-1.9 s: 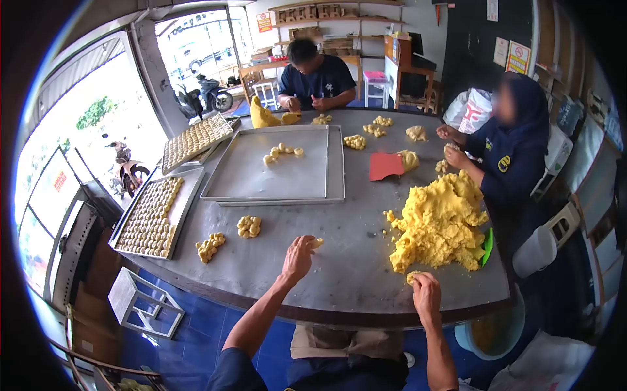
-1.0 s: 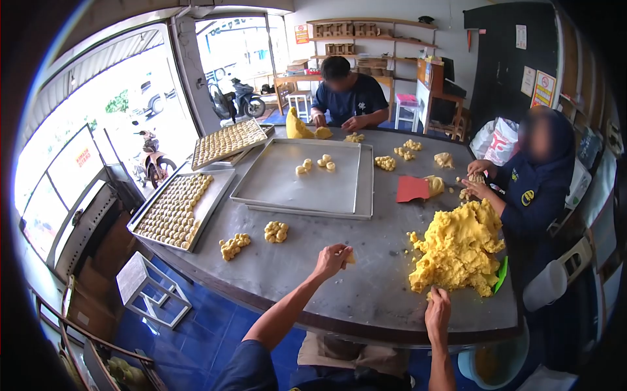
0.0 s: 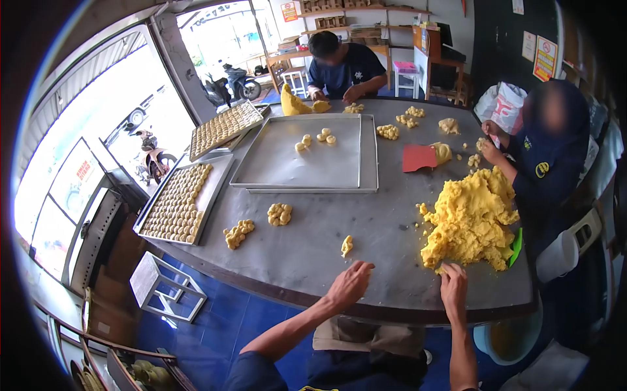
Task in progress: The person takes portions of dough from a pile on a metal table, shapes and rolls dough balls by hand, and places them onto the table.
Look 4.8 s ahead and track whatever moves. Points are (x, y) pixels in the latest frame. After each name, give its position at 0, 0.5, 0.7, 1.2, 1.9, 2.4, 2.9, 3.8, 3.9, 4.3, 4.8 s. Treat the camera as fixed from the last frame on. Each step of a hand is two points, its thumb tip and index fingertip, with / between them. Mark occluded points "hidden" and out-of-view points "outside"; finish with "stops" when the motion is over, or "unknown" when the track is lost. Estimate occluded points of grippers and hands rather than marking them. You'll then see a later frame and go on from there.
pale dough ball: hidden (376, 280) (379, 280) (387, 281) (337, 267) (330, 269) (376, 277) (373, 274) (366, 272) stops
yellow filling portion: (440, 270) (433, 274) (431, 275) (424, 279) (375, 271) (374, 275) hidden hidden hidden hidden hidden
left hand: (367, 278)/(372, 266) (393, 254)/(389, 240) (398, 269)/(397, 252) (387, 264)/(382, 256) (334, 262)/(334, 259) (320, 260)/(329, 262) (380, 281)/(379, 277) (382, 268)/(381, 277) (372, 258)/(377, 278) (369, 268)/(371, 270) (359, 260)/(359, 261)
right hand: (446, 274)/(445, 265) (449, 283)/(449, 267) (446, 292)/(442, 277) (428, 286)/(423, 281) (381, 277)/(372, 270) (379, 286)/(368, 276) (386, 282)/(381, 271) (414, 246)/(409, 225) (428, 248)/(427, 229) (443, 275)/(449, 256) (446, 264)/(455, 244)

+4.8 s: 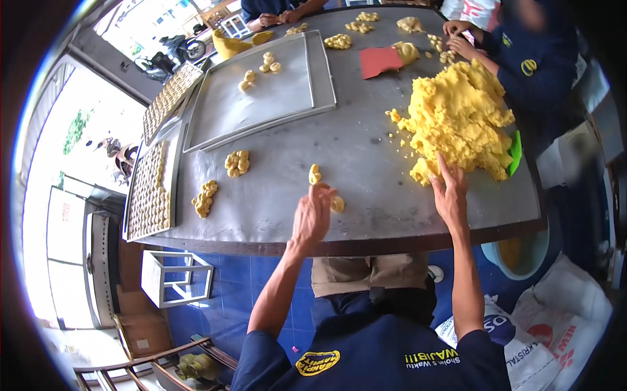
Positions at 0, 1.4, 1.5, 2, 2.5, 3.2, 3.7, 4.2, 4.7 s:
pale dough ball: hidden hidden hidden hidden hidden hidden (352, 204) (368, 203) (367, 213)
yellow filling portion: hidden hidden hidden hidden (439, 180) (456, 184) (443, 190) hidden hidden
left hand: (327, 193)/(328, 193) (316, 170)/(320, 175) (317, 164)/(316, 164) (310, 202)/(315, 179) (361, 177)/(354, 161) (361, 183)/(353, 175) (348, 197)/(343, 194) (373, 208)/(366, 199) (378, 214)/(373, 204)
right hand: (435, 179)/(441, 153) (437, 180)/(437, 165) (444, 179)/(439, 163) (452, 191)/(455, 171) (444, 185)/(442, 179) (458, 203)/(456, 181) (446, 198)/(443, 180) (371, 216)/(361, 204) (366, 215)/(370, 196)

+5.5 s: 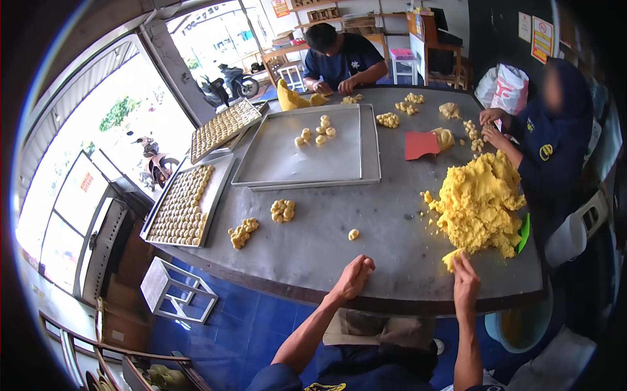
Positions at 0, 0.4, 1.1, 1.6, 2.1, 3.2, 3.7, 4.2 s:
small pale dough piece: (354, 235) (354, 235) (354, 235) (366, 247) hidden (374, 263) (385, 266) (396, 268)
pale dough ball: (379, 269) (371, 265) (363, 274) hidden hidden hidden hidden hidden
left hand: (370, 263)/(373, 268) (368, 260)/(370, 256) (359, 285)/(369, 266) (362, 251)/(369, 247) (397, 241)/(388, 226) (371, 256)/(367, 249) (422, 265)/(420, 257) (400, 276)/(394, 267)
right hand: (459, 267)/(455, 257) (455, 263)/(460, 243) (453, 258)/(464, 241) (461, 254)/(463, 240) (458, 258)/(462, 246) (466, 264)/(467, 252) (424, 269)/(426, 255) (398, 277)/(397, 267)

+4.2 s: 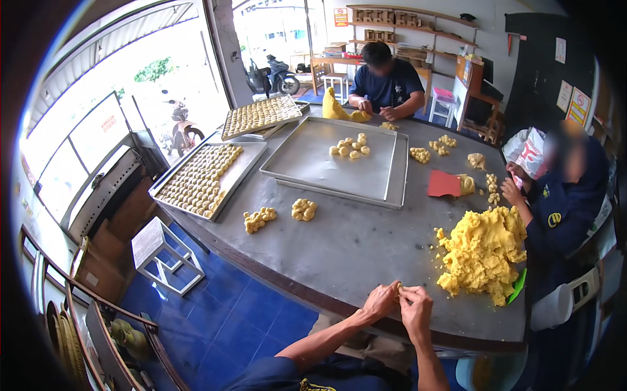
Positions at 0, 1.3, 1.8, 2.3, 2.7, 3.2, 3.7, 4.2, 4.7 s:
cluster of dough pieces: (304, 209) (304, 209) (304, 209) (304, 209) (304, 209) (310, 209) (372, 247) (391, 261) (389, 260)
small pale dough piece: (399, 289) hidden hidden (367, 282) (369, 282) hidden hidden hidden hidden
left hand: (399, 298)/(396, 289) (387, 268)/(390, 284) (382, 283)/(383, 279) (378, 247)/(373, 248) (367, 283)/(375, 273) (319, 211)/(307, 196) (377, 242)/(378, 232) (390, 269)/(401, 255) (385, 272)/(384, 252)
right hand: (400, 297)/(401, 288) (450, 290)/(451, 278) (456, 300)/(458, 294) (455, 295)/(456, 293) (449, 295)/(463, 284) (448, 298)/(461, 285) (442, 291)/(461, 277) (448, 291)/(453, 278) (445, 295)/(455, 282)

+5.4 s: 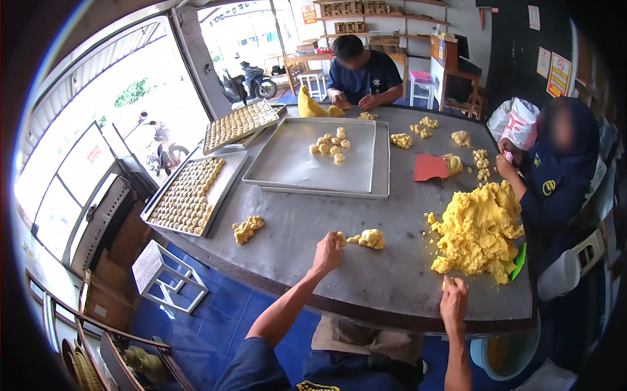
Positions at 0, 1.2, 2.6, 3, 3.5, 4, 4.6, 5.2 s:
pale dough ball: hidden hidden (378, 290) (380, 289) (383, 287) (394, 279) (388, 287) (395, 289)
yellow filling portion: (446, 284) (450, 281) (455, 281) (444, 280) (428, 279) (409, 278) hidden hidden
left hand: (340, 240)/(340, 235) (347, 236)/(343, 234) (401, 270)/(399, 253) (394, 269)/(391, 260) (383, 279)/(379, 276) (398, 274)/(400, 272) (396, 293)/(392, 282) (400, 292)/(395, 285)
right hand: (447, 290)/(452, 275) (449, 282)/(451, 274) (457, 286)/(459, 273) (445, 299)/(445, 281) (444, 302)/(444, 287) (411, 285)/(411, 272) (393, 292)/(393, 277) (403, 286)/(403, 271)

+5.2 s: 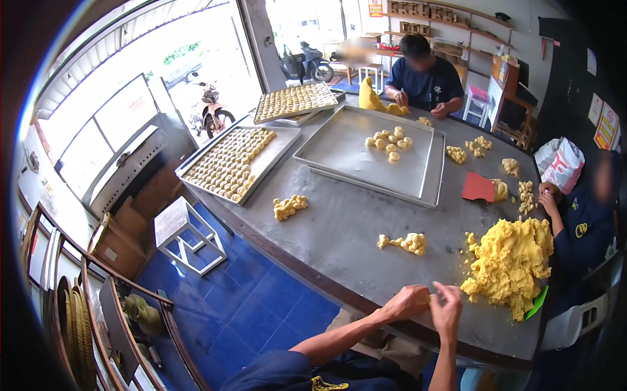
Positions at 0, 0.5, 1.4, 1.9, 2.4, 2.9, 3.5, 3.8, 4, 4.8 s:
pale dough ball: (424, 300) (417, 292) hidden hidden (411, 292) (401, 258) hidden hidden hidden hidden
left hand: (428, 304)/(426, 296) (432, 299)/(422, 292) (426, 282)/(420, 294) (423, 291)/(423, 284) (435, 262)/(427, 261) (399, 265)/(401, 245) (395, 251)/(396, 250) (398, 236)/(398, 232) (394, 247)/(394, 245) (436, 279)/(434, 264)
right hand: (433, 299)/(437, 284) (474, 304)/(477, 298) (469, 296)/(476, 283) (470, 306)/(480, 292) (468, 308)/(480, 292) (467, 297)/(482, 285) (478, 305)/(488, 291) (473, 308)/(482, 295) (472, 307)/(477, 296) (480, 311)/(481, 302)

